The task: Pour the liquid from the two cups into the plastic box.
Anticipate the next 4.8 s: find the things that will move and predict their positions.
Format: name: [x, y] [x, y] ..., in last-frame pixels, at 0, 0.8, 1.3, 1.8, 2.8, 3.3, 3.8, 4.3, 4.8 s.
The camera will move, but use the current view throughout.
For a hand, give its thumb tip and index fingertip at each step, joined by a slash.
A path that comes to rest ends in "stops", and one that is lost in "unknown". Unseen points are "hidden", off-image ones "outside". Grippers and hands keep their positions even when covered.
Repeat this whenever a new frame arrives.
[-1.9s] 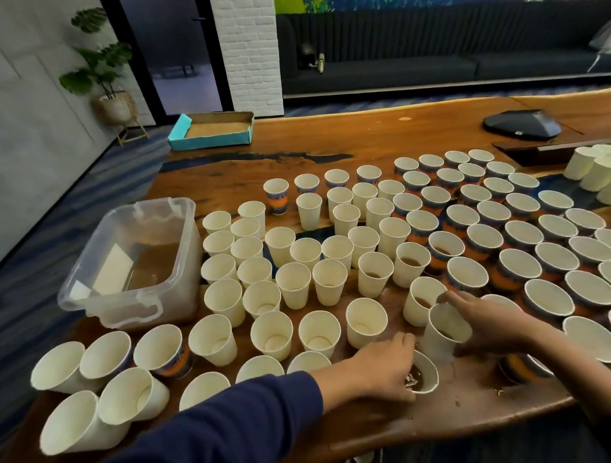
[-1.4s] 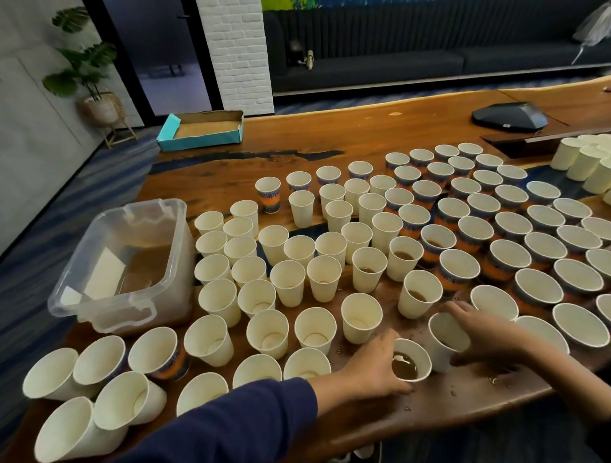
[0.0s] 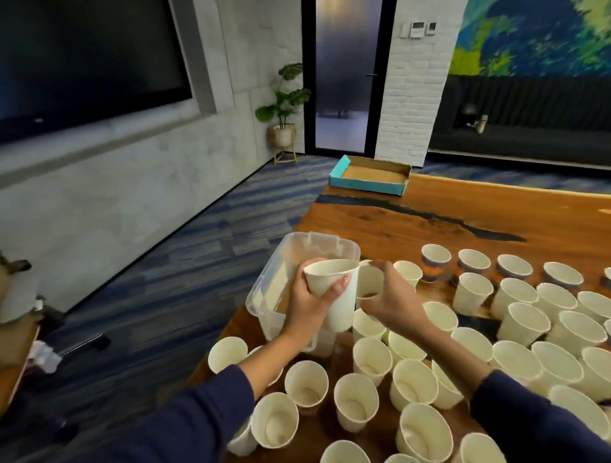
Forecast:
white paper cup: [333, 291] [287, 280] [287, 282] [288, 281] [277, 287] [276, 287] [316, 272] [421, 269] [454, 258]
white paper cup: [368, 284] [343, 287] [343, 287] [337, 289] [340, 284] [340, 284] [372, 284] [496, 289] [487, 305]
left hand: [350, 281]/[330, 261] [311, 292]/[296, 264] [306, 296]/[298, 266] [300, 294]/[305, 257] [285, 294]/[300, 275] [284, 294]/[301, 276] [329, 286]/[324, 237] [431, 275]/[417, 228] [464, 268]/[447, 240]
right hand: [351, 301]/[369, 264] [340, 299]/[332, 258] [335, 299]/[326, 258] [344, 340]/[321, 292] [333, 330]/[317, 302] [335, 335]/[318, 305] [373, 299]/[366, 254] [482, 303]/[511, 260] [477, 311]/[500, 282]

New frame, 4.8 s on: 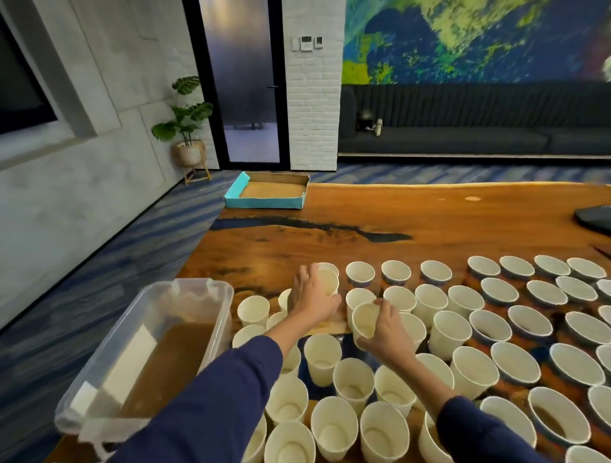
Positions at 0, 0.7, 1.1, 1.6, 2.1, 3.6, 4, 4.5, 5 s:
white paper cup: [324, 285] [337, 318] [329, 322] stops
white paper cup: [368, 325] [367, 338] [374, 342] stops
white paper cup: [360, 301] [360, 301] [360, 301] [364, 307] [365, 294] [140, 323] [127, 330] [114, 329] [108, 329]
white paper cup: [411, 330] [411, 330] [403, 335] [402, 335] [403, 311] [221, 302] [221, 296] [216, 293] [204, 301]
left hand: [337, 293]/[319, 264] [354, 313]/[332, 290] [360, 308]/[350, 277] [376, 318]/[353, 284] [377, 296]/[352, 274] [148, 347]/[147, 289] [144, 348]/[147, 290] [131, 345]/[141, 292] [109, 351]/[129, 312]
right hand: [356, 337]/[375, 299] [350, 329]/[372, 299] [399, 331]/[407, 299] [385, 336]/[409, 299] [387, 313]/[411, 281] [176, 326]/[159, 278] [185, 359]/[167, 304] [190, 369]/[161, 316] [209, 367]/[152, 337]

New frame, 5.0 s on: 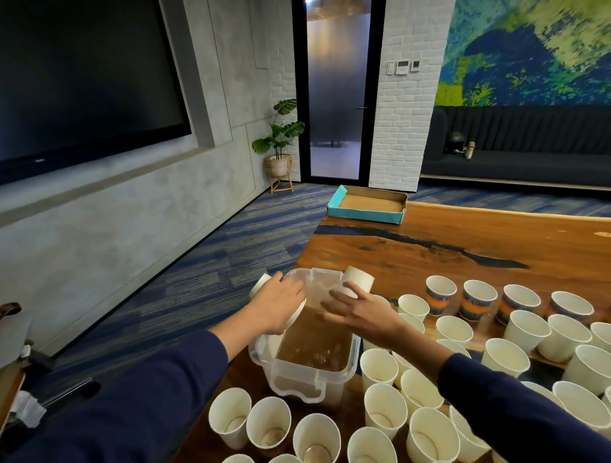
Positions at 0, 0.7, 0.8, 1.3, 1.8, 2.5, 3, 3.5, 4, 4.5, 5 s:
white paper cup: [279, 297] [282, 288] [285, 286] [415, 272] [490, 295] [490, 330] [482, 331] stops
white paper cup: [351, 288] [370, 284] [370, 291] [544, 287] [605, 333] [594, 338] [560, 374] stops
white paper cup: [525, 330] [525, 330] [525, 330] [525, 330] [525, 330] [525, 330] [529, 331] [524, 336] [525, 304] [494, 264] [384, 264]
white paper cup: [564, 337] [564, 337] [564, 337] [564, 337] [564, 337] [564, 337] [557, 337] [555, 340] [557, 306] [537, 260] [429, 261]
left hand: [287, 312]/[300, 285] [290, 299]/[305, 275] [298, 300]/[310, 270] [425, 286]/[416, 236] [503, 309]/[485, 268] [514, 333]/[485, 300] [540, 344]/[517, 305] [544, 343]/[519, 311] [549, 305]/[522, 272] [520, 256]/[484, 238] [411, 261]/[382, 235]
right hand: [359, 344]/[323, 307] [371, 332]/[334, 295] [366, 312]/[342, 272] [495, 308]/[514, 263] [545, 357]/[569, 324] [534, 337]/[556, 316] [552, 338]/[570, 310] [546, 335]/[572, 315] [551, 301]/[570, 283] [529, 251]/[557, 232] [408, 257]/[439, 231]

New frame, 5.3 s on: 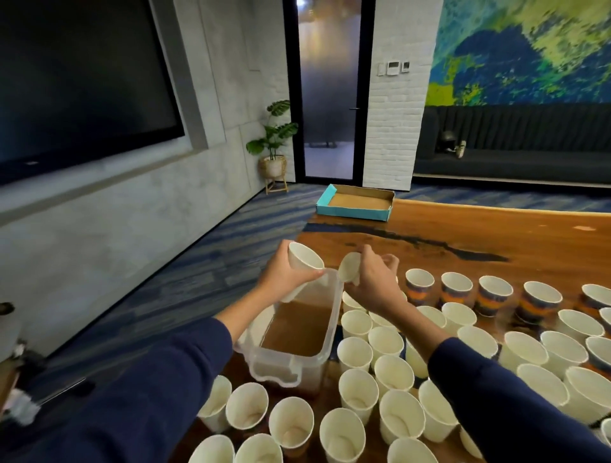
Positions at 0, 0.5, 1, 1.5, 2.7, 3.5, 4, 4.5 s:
white paper cup: [303, 264] [271, 283] [267, 292] [260, 292] [279, 284] [502, 394] outside outside
white paper cup: [355, 270] [348, 290] [343, 289] [331, 284] [326, 303] [569, 396] outside outside
left hand: [324, 272]/[298, 243] [289, 299]/[275, 261] [285, 310]/[279, 270] [278, 309]/[281, 269] [287, 302]/[293, 260] [535, 414]/[531, 337] outside outside
right hand: [340, 278]/[352, 249] [319, 302]/[318, 269] [320, 301]/[308, 273] [326, 338]/[309, 306] [325, 314]/[318, 274] [562, 411]/[539, 328] outside/[596, 446] outside

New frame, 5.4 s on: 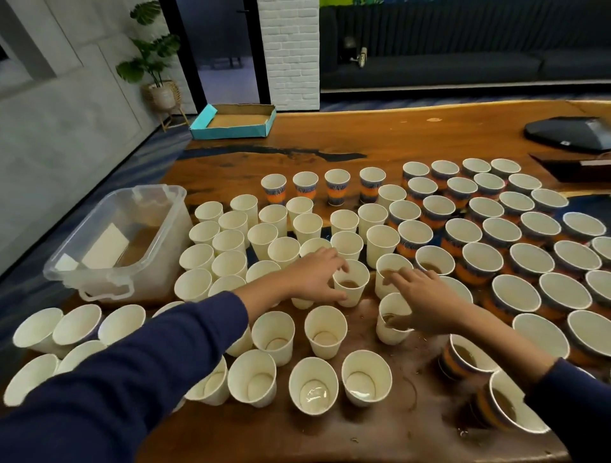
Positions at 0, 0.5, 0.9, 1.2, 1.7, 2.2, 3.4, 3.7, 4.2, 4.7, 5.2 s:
white paper cup: [350, 283] [352, 282] [352, 284] [346, 267] [255, 222] [135, 212] [87, 241] [88, 240] [82, 237] [78, 235] [67, 233]
white paper cup: [394, 319] [394, 319] [392, 310] [377, 276] [278, 210] [164, 200] [140, 222] [145, 219] [143, 212] [141, 207] [152, 205]
left hand: [351, 293]/[352, 265] [357, 295]/[355, 253] [360, 292]/[352, 258] [355, 270]/[344, 233] [256, 206]/[245, 187] [143, 207]/[124, 185] [94, 247]/[88, 213] [96, 245]/[91, 210] [93, 247]/[98, 211] [84, 244]/[97, 213] [72, 247]/[86, 215]
right hand: [379, 320]/[374, 271] [392, 332]/[377, 283] [391, 319]/[380, 268] [362, 280]/[367, 235] [249, 191]/[289, 143] [129, 199]/[156, 139] [118, 243]/[86, 187] [119, 240]/[81, 187] [114, 230]/[74, 194] [114, 230]/[81, 207] [152, 248]/[114, 226]

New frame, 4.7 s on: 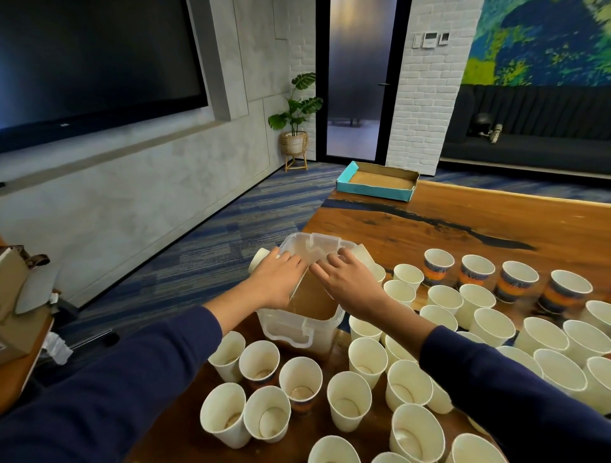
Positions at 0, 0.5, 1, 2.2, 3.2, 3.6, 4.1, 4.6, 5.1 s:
white paper cup: [279, 273] [269, 268] [272, 267] [520, 344] [560, 435] stops
white paper cup: [349, 267] [351, 265] [357, 258] [581, 372] outside stops
left hand: [290, 287]/[306, 261] [278, 286]/[296, 259] [276, 285]/[298, 260] [553, 367]/[551, 300] outside outside outside outside outside/[603, 277]
right hand: [323, 284]/[305, 256] [345, 309]/[321, 278] [349, 299]/[326, 270] [568, 380]/[570, 314] outside outside outside outside outside

